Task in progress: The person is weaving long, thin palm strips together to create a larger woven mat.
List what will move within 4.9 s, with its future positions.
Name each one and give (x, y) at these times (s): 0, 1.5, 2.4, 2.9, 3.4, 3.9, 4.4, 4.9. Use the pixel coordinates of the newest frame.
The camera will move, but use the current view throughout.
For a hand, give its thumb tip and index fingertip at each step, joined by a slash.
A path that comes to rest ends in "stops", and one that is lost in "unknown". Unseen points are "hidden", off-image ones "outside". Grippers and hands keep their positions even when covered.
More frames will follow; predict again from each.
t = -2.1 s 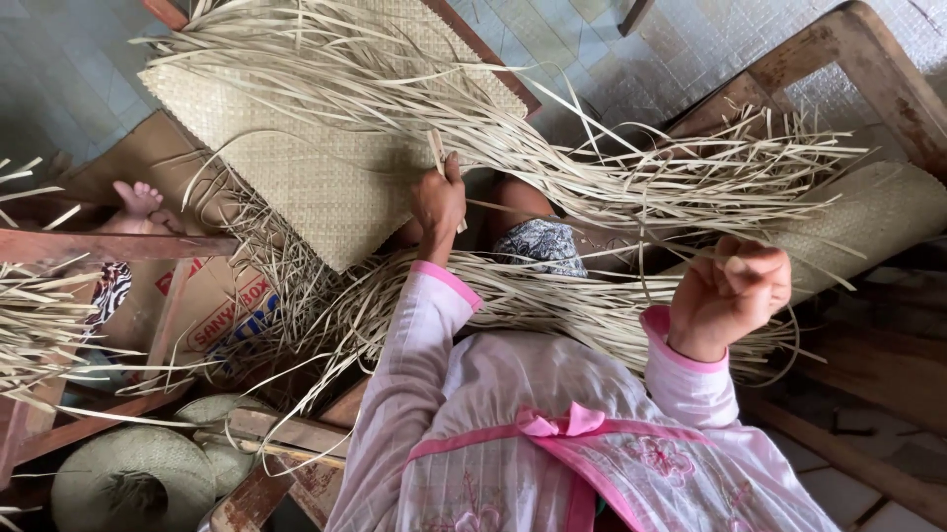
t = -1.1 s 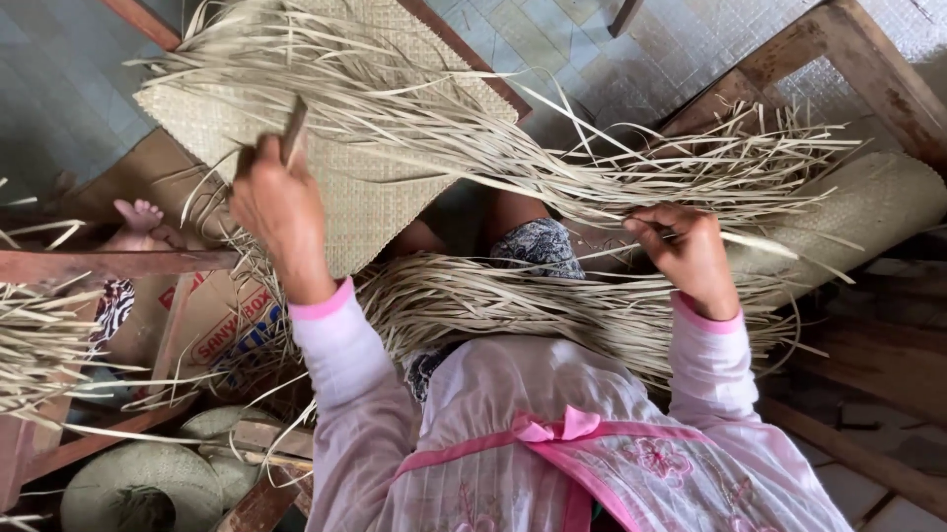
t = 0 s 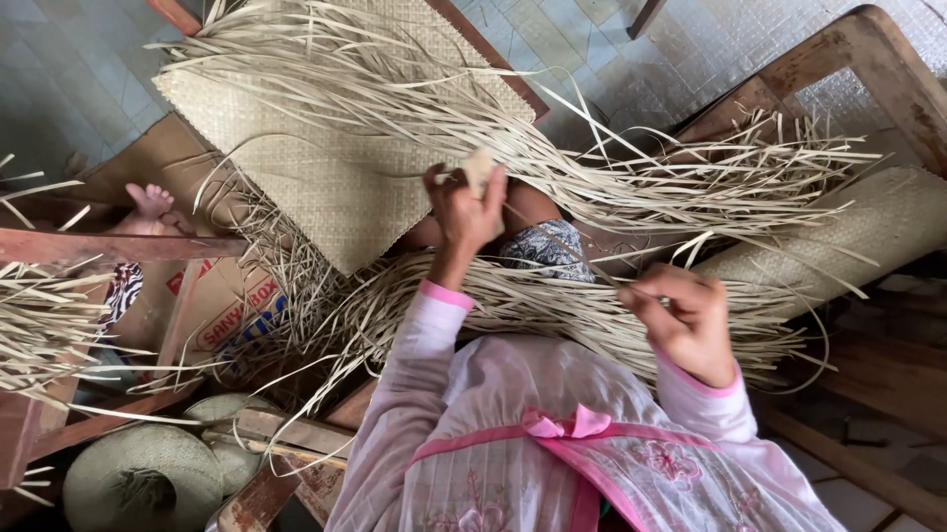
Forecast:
small flat wooden scraper: (478, 174) (559, 241) (447, 176) (476, 227) (347, 141) (553, 221) (497, 190) (393, 160)
long thin palm strip: (511, 211) (572, 234) (507, 230) (518, 260) (459, 190) (524, 217) (529, 227) (466, 172)
left hand: (515, 165)/(492, 178) (594, 234)/(577, 218) (474, 163)/(462, 178) (507, 199)/(505, 186) (372, 127)/(358, 131) (584, 219)/(561, 225) (530, 185)/(514, 190) (421, 144)/(409, 130)
right hand: (623, 297)/(626, 309) (574, 239)/(576, 249) (625, 334)/(634, 351) (573, 252)/(570, 250) (617, 244)/(612, 245) (569, 251)/(570, 257) (583, 284)/(584, 300) (618, 241)/(618, 242)

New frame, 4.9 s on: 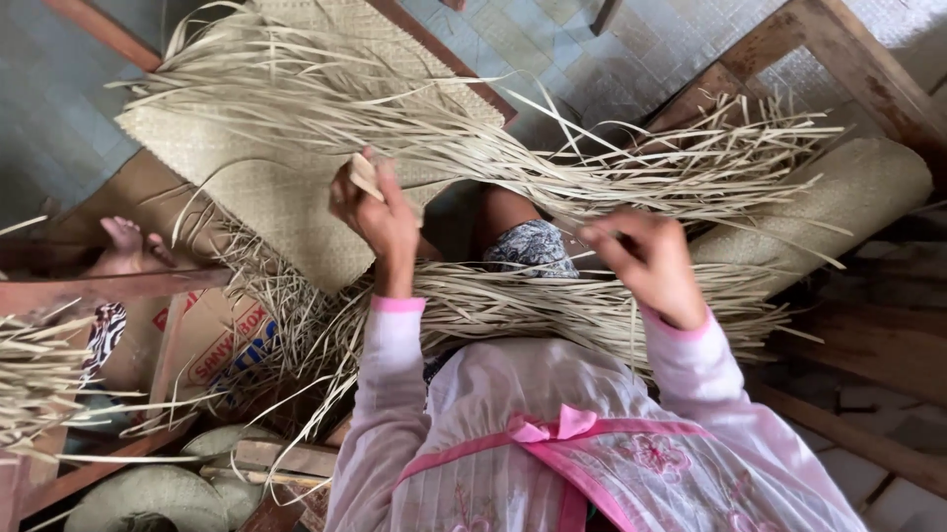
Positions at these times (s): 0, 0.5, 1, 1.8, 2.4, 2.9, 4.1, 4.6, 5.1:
small flat wooden scraper: (365, 177) (386, 159) (536, 207) (417, 174) (534, 215) (483, 205) (423, 136) (409, 137) (549, 200)
long thin palm strip: (436, 183) (460, 195) (555, 210) (480, 219) (567, 169) (524, 198) (473, 201) (498, 160) (532, 196)
left hand: (392, 159)/(379, 146) (418, 145)/(397, 131) (575, 204)/(558, 205) (442, 166)/(428, 196) (558, 224)/(553, 229) (513, 200)/(513, 213) (449, 131)/(432, 153) (433, 130)/(443, 155) (575, 207)/(548, 228)
right hand: (591, 239)/(592, 240) (596, 237)/(592, 238) (563, 228)/(563, 228) (649, 287)/(658, 309) (580, 203)/(586, 200) (547, 225)/(548, 213) (552, 275)/(548, 282) (589, 238)/(584, 251) (552, 250)/(552, 259)

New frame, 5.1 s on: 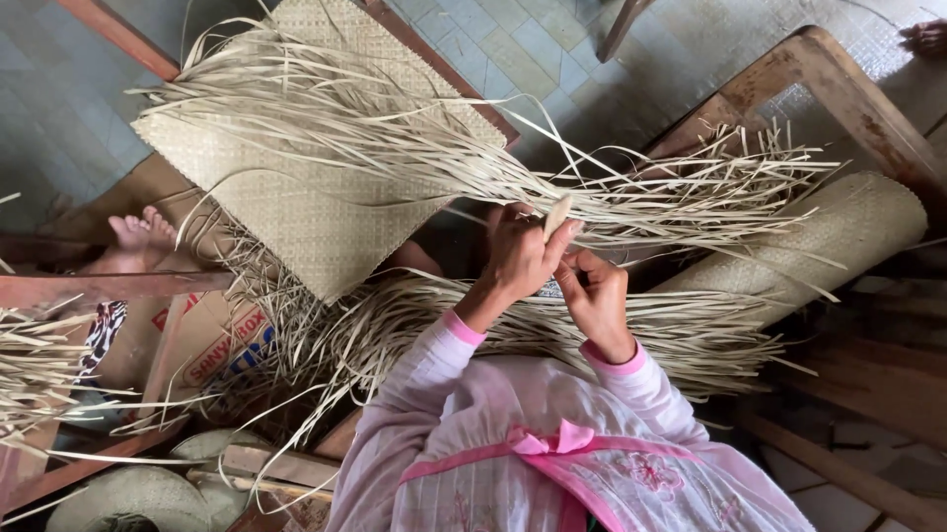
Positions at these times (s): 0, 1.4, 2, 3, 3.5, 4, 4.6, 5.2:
small flat wooden scraper: (555, 219) (536, 264) (364, 134) hidden (224, 106) (287, 82) (413, 203) (512, 253)
long thin palm strip: (539, 214) (474, 171) (427, 278) (361, 222) (463, 164) (514, 164) hidden hidden
left hand: (581, 227)/(553, 246) (562, 264)/(552, 259) (396, 128)/(402, 145) (71, 235)/(52, 242) (234, 110)/(238, 115) (287, 102)/(285, 89) (428, 203)/(435, 197) (516, 257)/(512, 256)
right hand: (556, 267)/(556, 276) (563, 275)/(564, 278) (583, 284)/(579, 289) (703, 235)/(704, 230) (772, 243)/(774, 238) (759, 210)/(765, 209) (740, 228)/(745, 227) (619, 274)/(612, 265)

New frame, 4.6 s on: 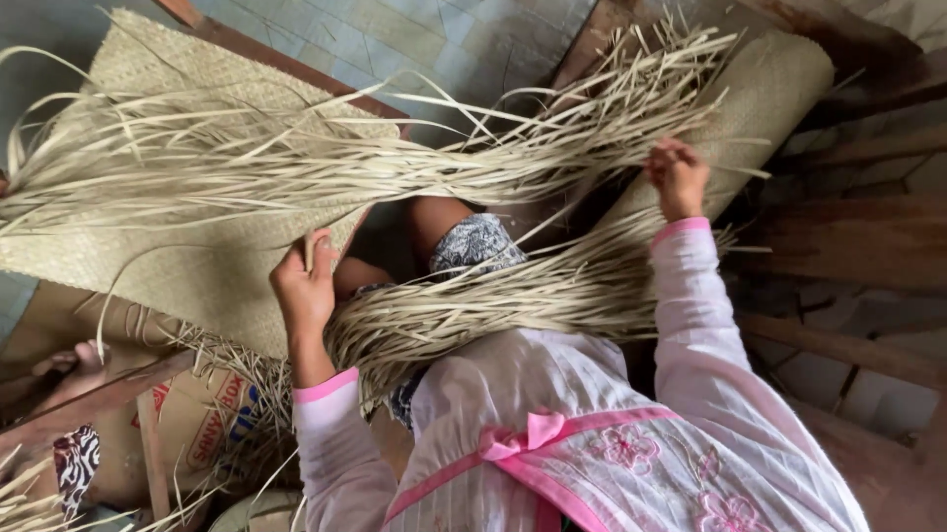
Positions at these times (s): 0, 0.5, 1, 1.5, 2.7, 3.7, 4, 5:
small flat wooden scraper: (309, 251) (434, 260) (524, 258) (441, 259) (248, 250) (364, 200) (309, 164) (449, 198)
long thin palm strip: hidden (505, 258) (547, 237) (509, 229) (413, 272) (403, 284) (376, 233) (459, 257)
left hand: (326, 245)/(330, 236) (439, 264)/(437, 262) (517, 266)/(523, 246) (432, 268)/(433, 263) (255, 274)/(254, 240) (383, 183)/(374, 210) (320, 149)/(324, 189) (469, 202)/(459, 190)
right hand: (655, 150)/(660, 147) (557, 234)/(548, 227) (555, 236)/(556, 222) (630, 186)/(630, 187) (549, 182)/(551, 186) (463, 290)/(466, 301) (486, 309)/(491, 312) (487, 293)/(498, 313)

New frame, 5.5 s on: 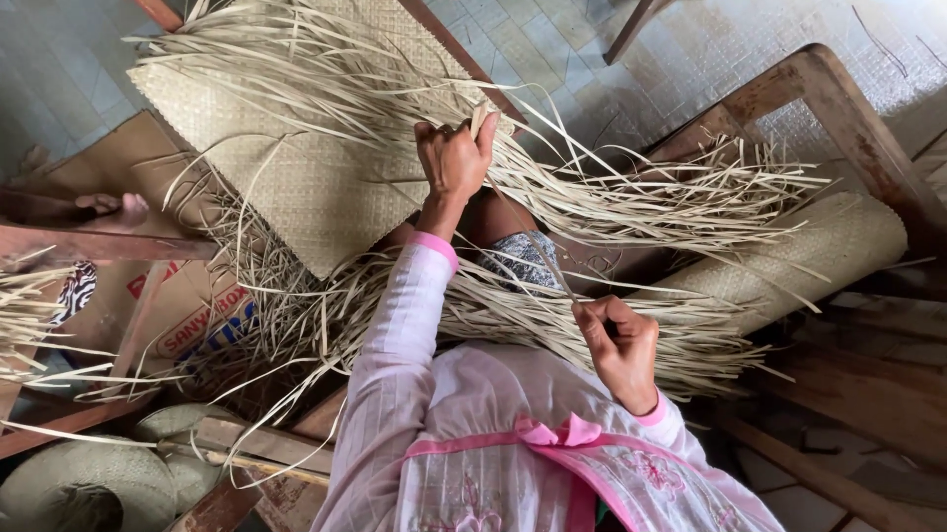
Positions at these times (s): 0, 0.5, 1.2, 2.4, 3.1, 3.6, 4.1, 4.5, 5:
small flat wooden scraper: (478, 124) (572, 296) (458, 107) (573, 235) (489, 127) (564, 222) (593, 315) (547, 272) (493, 221)
long thin palm strip: (511, 219) (536, 238) (507, 195) (563, 263) (524, 216) (657, 227) (665, 291) (516, 214) (512, 243)
left hand: (501, 120)/(474, 140) (608, 283)/(588, 266) (489, 98)/(480, 101) (599, 241)/(589, 231) (510, 115)/(490, 136) (586, 231)/(598, 214) (601, 339)/(582, 336) (217, 166)/(219, 165) (521, 214)/(506, 215)
right hand: (577, 310)/(577, 329) (602, 265)/(600, 277) (579, 289)/(568, 294) (566, 280)/(565, 291) (580, 312)/(577, 324) (657, 229)/(647, 225) (795, 236)/(793, 228) (725, 296)/(715, 277) (525, 266)/(517, 246)

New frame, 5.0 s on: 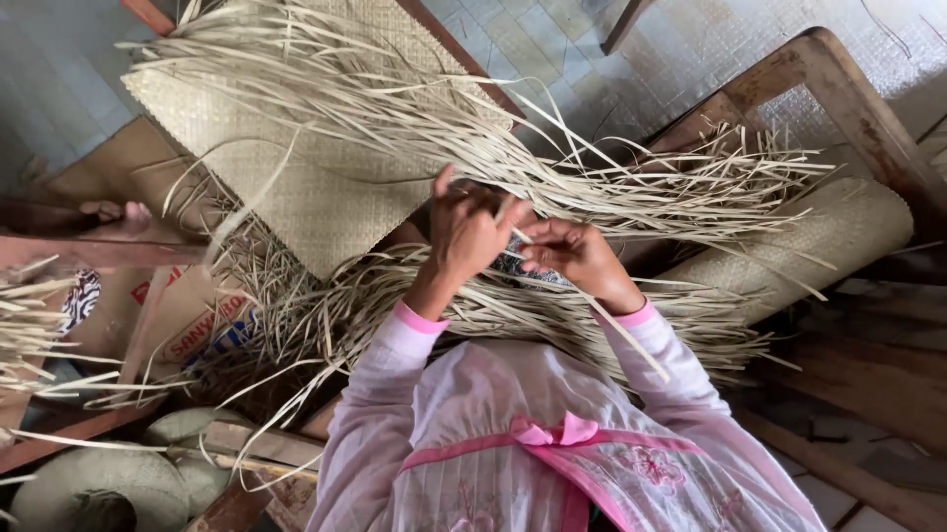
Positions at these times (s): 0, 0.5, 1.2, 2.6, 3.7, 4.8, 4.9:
small flat wooden scraper: (499, 211) (521, 218) (375, 158) (548, 215) (492, 203) (452, 179) (529, 220)
long thin palm strip: (518, 233) (461, 193) (447, 208) (458, 217) (540, 253) (489, 192) (487, 193)
left hand: (527, 204)/(512, 205) (551, 206)/(526, 218) (393, 141)/(382, 156) (579, 212)/(552, 221) (519, 200)/(496, 222) (483, 150)/(458, 183) (558, 210)/(536, 229)
right hand: (532, 257)/(524, 237) (538, 252)/(534, 251) (602, 302)/(596, 304) (560, 257)/(561, 260) (637, 239)/(651, 221) (603, 272)/(597, 278) (588, 266)/(583, 275)

